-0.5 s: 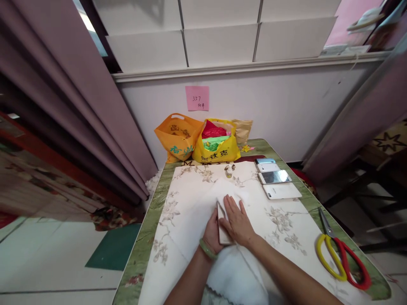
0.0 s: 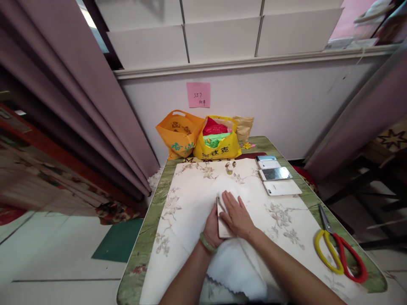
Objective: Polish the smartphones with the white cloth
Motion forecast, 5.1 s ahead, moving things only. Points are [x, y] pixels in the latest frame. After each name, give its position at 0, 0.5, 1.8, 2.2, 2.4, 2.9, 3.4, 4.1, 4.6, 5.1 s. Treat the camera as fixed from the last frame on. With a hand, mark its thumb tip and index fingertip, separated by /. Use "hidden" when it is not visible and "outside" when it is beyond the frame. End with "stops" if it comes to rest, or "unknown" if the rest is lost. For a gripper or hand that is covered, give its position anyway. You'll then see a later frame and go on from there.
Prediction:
rose-gold smartphone: [223, 219] [222, 215] [235, 216] [228, 198] [226, 195] [220, 203] [234, 218] [225, 199] [231, 219] [236, 231]
white cloth: [234, 252] [240, 252] hidden [239, 256] [239, 257] [237, 258] [242, 257] [237, 263] [240, 262] [245, 256]
left hand: [221, 203]/[234, 205] [222, 206]/[230, 205] [231, 203]/[233, 203] [226, 190]/[226, 195] [221, 187]/[222, 190] [218, 189]/[218, 188] [233, 203]/[235, 202] [222, 194]/[220, 193] [233, 211]/[230, 203] [242, 225]/[243, 223]
right hand: [223, 214]/[222, 196] [243, 212]/[235, 206] unknown

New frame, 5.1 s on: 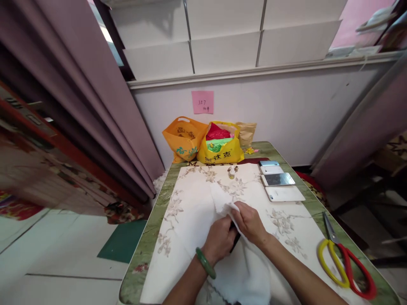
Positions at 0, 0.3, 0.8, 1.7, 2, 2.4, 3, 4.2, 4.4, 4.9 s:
rose-gold smartphone: [233, 233] [232, 226] [226, 202] [221, 194] [210, 204] [220, 216] hidden [206, 206] [219, 206] [220, 209]
white cloth: [242, 258] [241, 255] [240, 256] [239, 260] [242, 251] [246, 241] [234, 249] [235, 252] [235, 266] [237, 260]
left hand: [240, 228]/[241, 226] [236, 217]/[235, 220] [223, 191]/[222, 191] [227, 198]/[225, 191] [208, 196]/[212, 190] [200, 196]/[219, 200] [215, 200]/[226, 198] [196, 196]/[210, 190] [210, 196]/[223, 193] [212, 200]/[224, 197]
right hand: [233, 210]/[232, 215] [237, 201]/[235, 207] [238, 210]/[233, 211] [241, 204]/[230, 205] unknown

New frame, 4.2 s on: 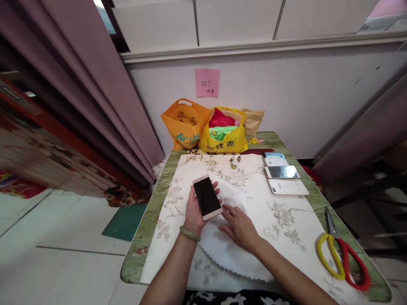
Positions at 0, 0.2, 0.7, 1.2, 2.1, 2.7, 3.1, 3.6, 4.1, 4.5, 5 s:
rose-gold smartphone: [207, 197] [220, 197] [220, 200] [216, 194] [225, 197] [227, 198] [231, 201] stops
white cloth: [232, 240] [233, 253] [235, 249] stops
small white spray bottle: [233, 163] [233, 163] [233, 162] [244, 186] [243, 202] [245, 202] [248, 205] [258, 208] [258, 207] [254, 206] [250, 204]
left hand: [196, 186]/[210, 180] [210, 186]/[224, 184] [213, 190]/[224, 188] [208, 188]/[222, 185] [217, 187]/[227, 187] [219, 188]/[230, 189] [223, 189]/[232, 191] [223, 189]/[236, 187] [223, 190]/[236, 187] [224, 189]/[236, 188] [223, 189]/[232, 188]
right hand: [222, 226]/[218, 212] [225, 234]/[222, 231] [231, 164]/[237, 158] [247, 180]/[241, 167] [240, 201]/[237, 187] [243, 204]/[239, 188] [246, 204]/[242, 191] [257, 196]/[244, 184] [257, 200]/[253, 184] [248, 204]/[247, 193] [244, 205]/[242, 191]

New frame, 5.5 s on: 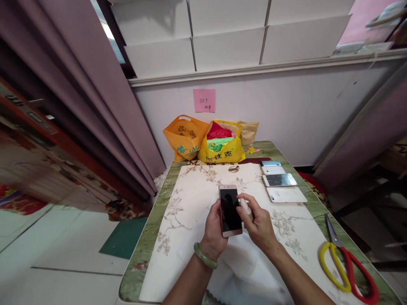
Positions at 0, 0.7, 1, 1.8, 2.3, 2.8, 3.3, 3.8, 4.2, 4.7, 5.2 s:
rose-gold smartphone: [230, 210] [222, 207] [224, 210] [227, 208] [227, 205] [224, 209] [226, 210] [224, 208] [216, 212] stops
small white spray bottle: [246, 210] [242, 220] [240, 218] [250, 211] [245, 216] [253, 208] [246, 211] [244, 217] [249, 195] [231, 174] [231, 175]
left hand: [223, 199]/[230, 199] [213, 198]/[227, 195] [215, 201]/[226, 200] [235, 217]/[218, 194] [236, 214]/[218, 191] [222, 201]/[224, 198] [219, 201]/[231, 198] [216, 200]/[229, 198] [210, 207]/[219, 202] [210, 207]/[221, 204] [207, 209]/[217, 202]
right hand: [240, 209]/[239, 198] [237, 221]/[234, 210] [235, 219]/[232, 207] [244, 213]/[244, 197] [239, 217]/[236, 207] [248, 209]/[249, 193] [241, 213]/[241, 199] [238, 217]/[236, 206] [249, 193]/[249, 184] [230, 177]/[231, 171] [241, 199]/[240, 197]

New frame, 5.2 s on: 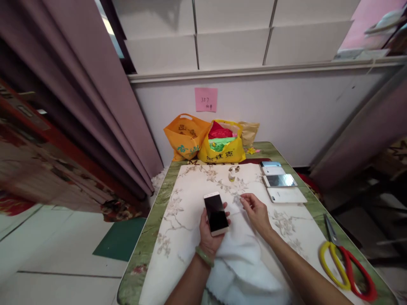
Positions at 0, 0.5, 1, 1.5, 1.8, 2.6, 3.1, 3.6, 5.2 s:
rose-gold smartphone: [216, 213] [191, 210] [222, 218] [223, 219] [225, 218] [228, 233] [224, 223] [227, 223] [235, 227]
white cloth: [237, 261] [236, 263] [252, 267] [246, 284] [246, 285] [244, 287] [248, 297] [251, 301] [274, 283]
left hand: [209, 210]/[219, 203] [185, 211]/[192, 198] [213, 212]/[228, 209] [216, 213]/[226, 207] [217, 214]/[227, 215] [223, 215]/[231, 212] [222, 217]/[229, 215] [224, 219]/[230, 217] [232, 224]/[232, 220]
right hand: [243, 200]/[242, 198] [217, 253]/[218, 240] [267, 208]/[262, 206] [249, 217]/[246, 205] [224, 248]/[218, 225] [230, 221]/[224, 208] [229, 234]/[219, 221] [229, 237]/[221, 226] [263, 212]/[259, 207]

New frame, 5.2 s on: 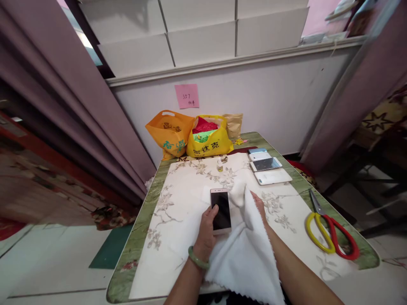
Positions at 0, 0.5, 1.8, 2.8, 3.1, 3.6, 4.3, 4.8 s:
rose-gold smartphone: [221, 211] [228, 210] [224, 202] [213, 198] [213, 195] [213, 201] [226, 210] [218, 206]
white cloth: [245, 246] [247, 248] [241, 250] [239, 251] [238, 253] [238, 254] [244, 254] [241, 250]
left hand: [217, 208]/[218, 205] [231, 202]/[232, 201] [221, 197]/[219, 207] [201, 198]/[205, 203] [214, 200]/[210, 197] [215, 203]/[212, 203] [224, 200]/[224, 210] [215, 196]/[216, 204]
right hand: [246, 193]/[243, 190] [248, 192]/[241, 202] [231, 203]/[231, 208] [231, 201]/[231, 202] [228, 206]/[225, 207] [232, 202]/[231, 205] [232, 200]/[229, 203] [238, 195]/[233, 200]

